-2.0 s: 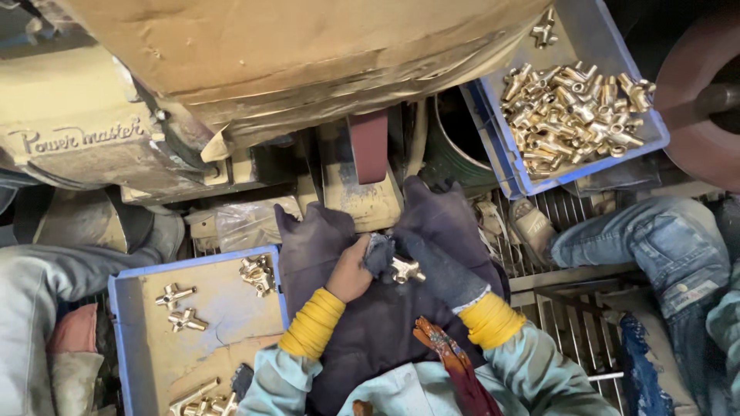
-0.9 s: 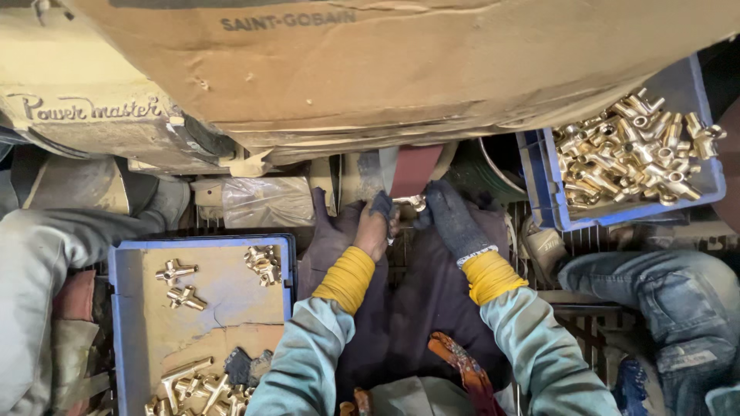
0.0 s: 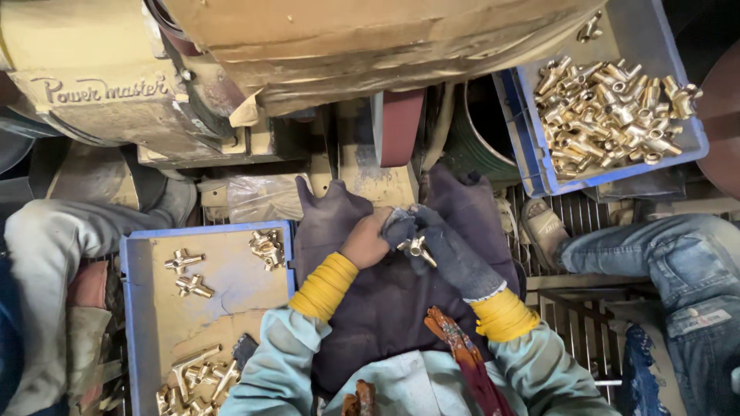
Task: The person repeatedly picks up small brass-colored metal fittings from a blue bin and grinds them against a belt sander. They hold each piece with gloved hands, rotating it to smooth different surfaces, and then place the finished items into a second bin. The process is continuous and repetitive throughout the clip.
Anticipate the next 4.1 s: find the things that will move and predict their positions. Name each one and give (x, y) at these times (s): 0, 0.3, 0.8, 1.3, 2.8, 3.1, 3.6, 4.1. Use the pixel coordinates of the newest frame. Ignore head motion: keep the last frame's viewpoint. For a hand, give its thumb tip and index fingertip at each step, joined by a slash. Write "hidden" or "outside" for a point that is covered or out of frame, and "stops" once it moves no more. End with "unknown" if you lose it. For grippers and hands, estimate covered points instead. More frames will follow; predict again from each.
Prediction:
brass cross-shaped fitting: (416, 247) (418, 214) (404, 170) (402, 165) hidden hidden hidden hidden
brass cross-shaped fitting: hidden hidden hidden hidden hidden (195, 350) (390, 243) (407, 175)
left hand: (398, 228)/(399, 207) (389, 211)/(394, 197) (387, 180)/(389, 176) (388, 174)/(391, 173) (217, 369)/(212, 386) (200, 341)/(193, 351) (372, 251)/(365, 231) (393, 157)/(393, 145)
right hand: (433, 232)/(411, 211) (427, 222)/(425, 200) (417, 162)/(413, 155) (419, 148)/(409, 158) (380, 218)/(381, 213) (374, 243)/(371, 228) (398, 254)/(391, 226) (417, 170)/(407, 163)

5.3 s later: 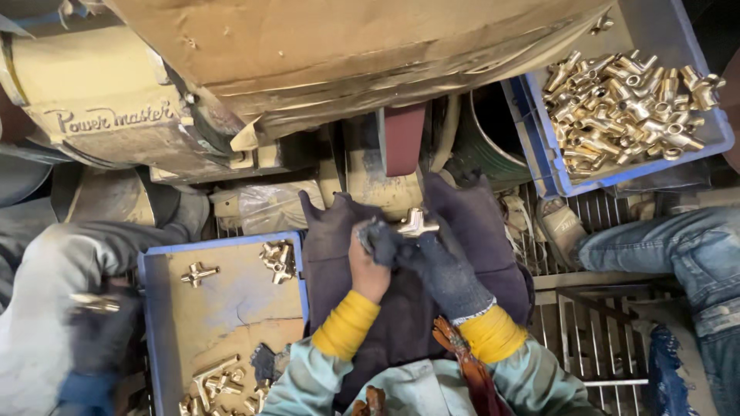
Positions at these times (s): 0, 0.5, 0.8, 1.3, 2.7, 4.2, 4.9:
brass cross-shaped fitting: (416, 225) (419, 197) (413, 175) (408, 185) (413, 177) (395, 183) (388, 192)
left hand: (387, 236)/(379, 223) (393, 216)/(400, 194) (396, 189)/(399, 180) (391, 187)/(394, 185) (385, 180)/(390, 183) (370, 184)/(368, 180) (368, 207)/(364, 195)
right hand: (417, 236)/(412, 214) (428, 198)/(430, 173) (419, 166)/(416, 147) (413, 160)/(412, 156) (425, 177)/(424, 162) (403, 183)/(395, 187) (431, 185)/(413, 179)

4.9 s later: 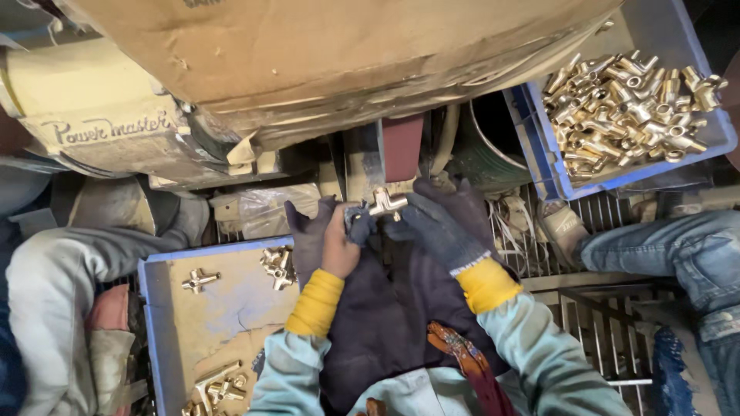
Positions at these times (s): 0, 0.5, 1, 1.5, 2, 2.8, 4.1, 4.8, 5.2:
brass cross-shaped fitting: (385, 206) (393, 199) (421, 234) (432, 233) (426, 213) (403, 198) (390, 195) stops
left hand: (365, 220)/(361, 207) (357, 213)/(356, 188) (409, 266)/(406, 251) (396, 246)/(409, 219) (401, 218)/(407, 203) (393, 197)/(398, 196) (374, 213)/(376, 192) (375, 206)/(374, 194) (369, 212)/(363, 185)
right hand: (427, 200)/(410, 192) (405, 195)/(394, 200) (417, 263)/(415, 235) (424, 250)/(439, 214) (432, 225)/(432, 201) (410, 192)/(413, 182) (413, 183)/(404, 196) (424, 191)/(413, 195) (407, 192)/(404, 201)

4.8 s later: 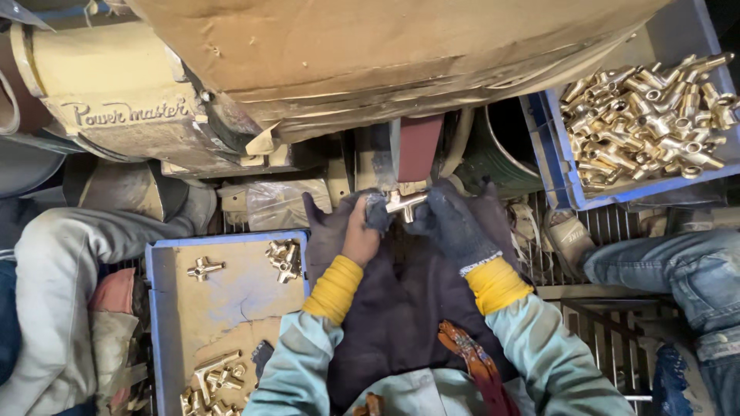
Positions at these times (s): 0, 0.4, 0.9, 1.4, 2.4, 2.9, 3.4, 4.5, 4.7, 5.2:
brass cross-shaped fitting: (404, 205) (399, 203) (412, 210) (399, 200) (439, 277) (425, 205) (419, 192) (433, 263) (436, 251) (425, 193)
left hand: (383, 207)/(383, 196) (376, 212)/(371, 185) (390, 216)/(386, 202) (381, 209)/(377, 191) (409, 262)/(410, 245) (392, 207)/(399, 200) (395, 198)/(397, 194) (411, 254)/(410, 233) (414, 245)/(418, 229) (400, 203)/(404, 196)
right hand: (433, 194)/(422, 198) (415, 195)/(412, 203) (437, 195)/(424, 204) (423, 193)/(417, 202) (460, 251)/(422, 245) (436, 212)/(443, 191) (432, 183)/(430, 177) (442, 264)/(426, 244) (448, 261)/(441, 238) (435, 193)/(430, 181)

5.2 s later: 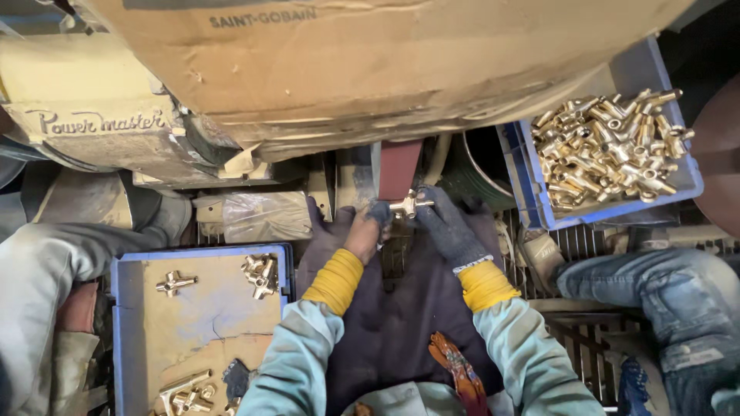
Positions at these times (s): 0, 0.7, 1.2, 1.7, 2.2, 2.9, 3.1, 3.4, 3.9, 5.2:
brass cross-shaped fitting: (409, 205) (399, 201) (373, 251) hidden hidden hidden hidden hidden hidden hidden
brass cross-shaped fitting: hidden hidden hidden hidden hidden (309, 311) (379, 306) (411, 326) (417, 272) (396, 200)
left hand: (384, 213)/(388, 207) (384, 204)/(387, 203) (352, 258)/(348, 241) (226, 277)/(233, 277) (192, 386)/(165, 399) (295, 336)/(279, 316) (326, 304)/(329, 294) (384, 286)/(397, 281) (409, 280)/(401, 253) (380, 186)/(387, 189)
right hand: (420, 206)/(415, 193) (415, 189)/(408, 197) (386, 268)/(382, 252) (382, 263)/(380, 247) (376, 257)/(375, 243) (347, 315)/(341, 282) (390, 308)/(382, 280) (409, 344)/(404, 305) (427, 288)/(414, 258) (415, 193)/(405, 202)

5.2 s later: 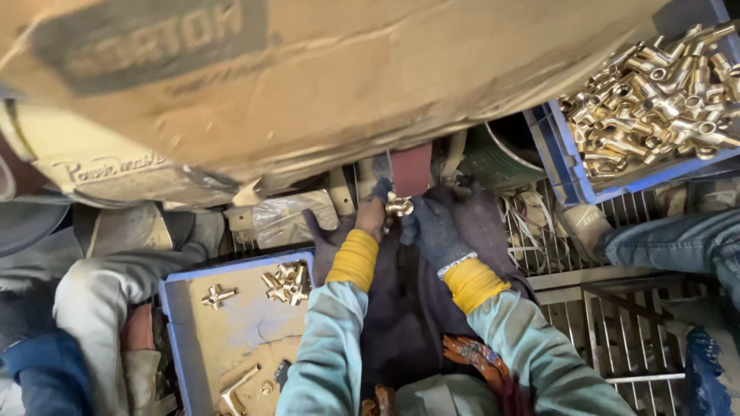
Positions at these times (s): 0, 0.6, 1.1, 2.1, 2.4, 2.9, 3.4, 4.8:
brass cross-shaped fitting: (399, 206) (428, 278) (428, 212) (419, 208) (430, 258) (431, 222) (420, 203) (417, 210)
left hand: (383, 193)/(390, 195) (389, 269)/(387, 257) (408, 223)/(413, 215) (403, 205)/(410, 206) (409, 277)/(414, 265) (399, 227)/(405, 222) (396, 201)/(402, 205) (387, 200)/(397, 210)
right hand: (414, 198)/(405, 208) (438, 288)/(449, 239) (435, 215)/(437, 189) (424, 223)/(426, 209) (440, 272)/(448, 249) (438, 229)/(439, 205) (431, 199)/(429, 193) (432, 199)/(423, 206)

